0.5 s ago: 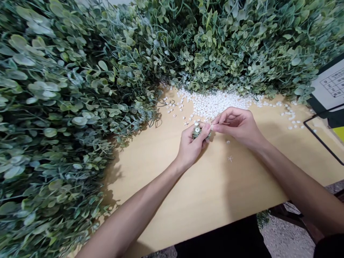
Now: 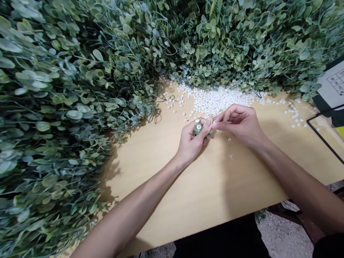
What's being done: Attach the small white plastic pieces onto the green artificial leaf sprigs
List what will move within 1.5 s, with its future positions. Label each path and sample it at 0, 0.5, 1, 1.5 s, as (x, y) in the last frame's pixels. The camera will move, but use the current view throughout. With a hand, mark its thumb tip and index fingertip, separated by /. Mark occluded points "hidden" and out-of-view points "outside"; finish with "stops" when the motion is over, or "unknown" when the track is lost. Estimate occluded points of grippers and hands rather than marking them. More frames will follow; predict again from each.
right hand: (215, 131)/(225, 123) (216, 134)/(225, 126) (216, 138)/(225, 127) (211, 138)/(218, 125)

